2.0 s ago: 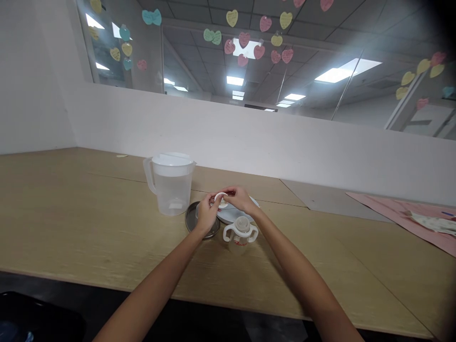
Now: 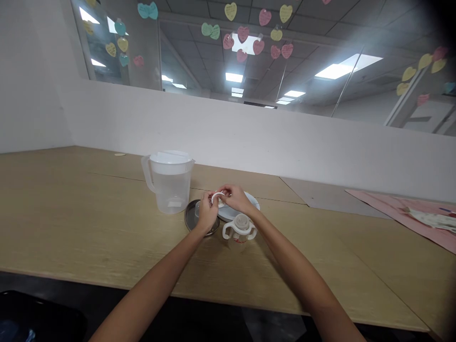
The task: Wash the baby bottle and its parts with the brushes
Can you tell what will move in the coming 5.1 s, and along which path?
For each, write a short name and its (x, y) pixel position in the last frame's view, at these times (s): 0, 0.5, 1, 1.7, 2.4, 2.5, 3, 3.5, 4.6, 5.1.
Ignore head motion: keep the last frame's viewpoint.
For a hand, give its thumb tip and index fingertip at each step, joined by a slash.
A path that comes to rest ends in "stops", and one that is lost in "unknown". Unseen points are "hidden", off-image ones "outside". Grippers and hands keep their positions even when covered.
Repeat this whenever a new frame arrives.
white bottle collar with nipple: (218, 198) (218, 193) (219, 197) (220, 196) (214, 192) (213, 193) (219, 192) (224, 190) (241, 218) (242, 219)
left hand: (217, 196)/(218, 194) (217, 193)/(217, 190) (219, 195)/(217, 198) (220, 196)/(218, 193) (214, 192)/(212, 187) (214, 192)/(213, 187) (217, 190)/(221, 186) (217, 190)/(224, 188) (243, 234)/(238, 212) (244, 235)/(238, 217)
right hand: (218, 196)/(217, 193) (219, 192)/(219, 185) (218, 194)/(218, 192) (221, 195)/(218, 191) (221, 189)/(215, 188) (220, 191)/(216, 190) (221, 186)/(220, 186) (229, 181)/(228, 184) (245, 221)/(244, 210) (252, 219)/(246, 213)

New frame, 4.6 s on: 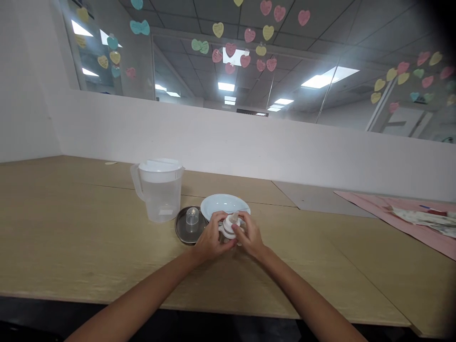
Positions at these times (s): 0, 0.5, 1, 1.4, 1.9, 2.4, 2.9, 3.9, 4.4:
clear dome bottle cap: (192, 219) (192, 219) (192, 219) (192, 219) (192, 219) (192, 219) (192, 219) (192, 219) (205, 218)
left hand: (234, 239)/(228, 217) (234, 240)/(227, 222) (235, 237)/(228, 209) (234, 238)/(227, 208) (232, 236)/(223, 203) (233, 237)/(223, 202) (230, 236)/(228, 209) (219, 224)/(221, 207) unknown
right hand: (234, 226)/(234, 215) (241, 223)/(236, 218) (244, 232)/(240, 225) (245, 229)/(242, 222) (237, 224)/(236, 211) (237, 226)/(233, 218) (229, 228)/(233, 220) (230, 229)/(230, 218) (229, 229)/(230, 218)

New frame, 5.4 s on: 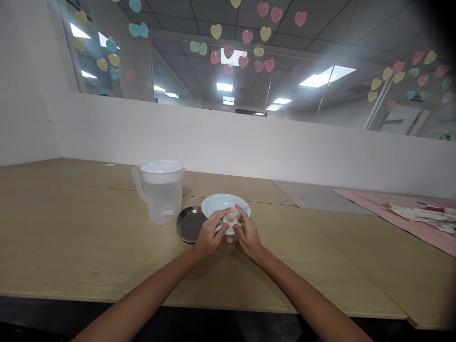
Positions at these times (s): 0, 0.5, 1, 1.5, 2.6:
clear dome bottle cap: (232, 216) (231, 216) (232, 214) (231, 215) (239, 210)
left hand: (227, 226)/(231, 211) (229, 229)/(229, 211) (236, 238)/(222, 202) (236, 237)/(228, 207) (236, 237)/(231, 213)
right hand: (234, 225)/(236, 207) (236, 224)/(235, 207) (245, 218)/(241, 208) (232, 225)/(235, 208) (242, 216)/(240, 202)

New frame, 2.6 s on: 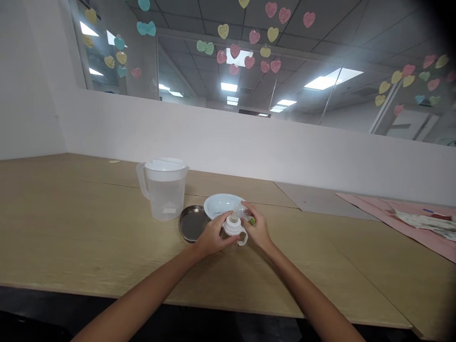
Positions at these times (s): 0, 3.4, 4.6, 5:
right hand: (244, 217)/(243, 202) (261, 221)/(262, 222) (224, 217)/(230, 214) (238, 209)/(231, 211)

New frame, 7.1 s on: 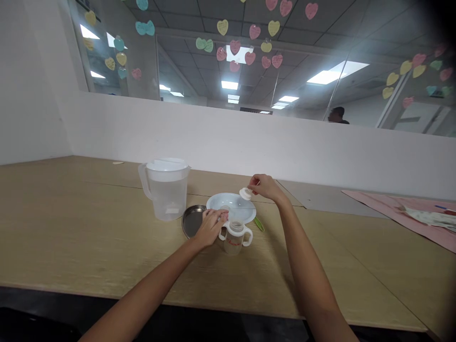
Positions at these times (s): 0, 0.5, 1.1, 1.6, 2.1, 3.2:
white bottle collar with nipple: (246, 193) (244, 194) (245, 195) (244, 196) (227, 205) (221, 209)
left hand: (225, 215)/(230, 216) (225, 214)/(229, 220) (224, 215)/(231, 220) (225, 218)/(230, 218) (226, 214)/(223, 200) (226, 214)/(222, 201)
right hand: (250, 187)/(251, 188) (247, 187)/(249, 188) (246, 187)/(250, 188) (244, 188)/(248, 189) (226, 196)/(231, 197) (229, 206)/(223, 207)

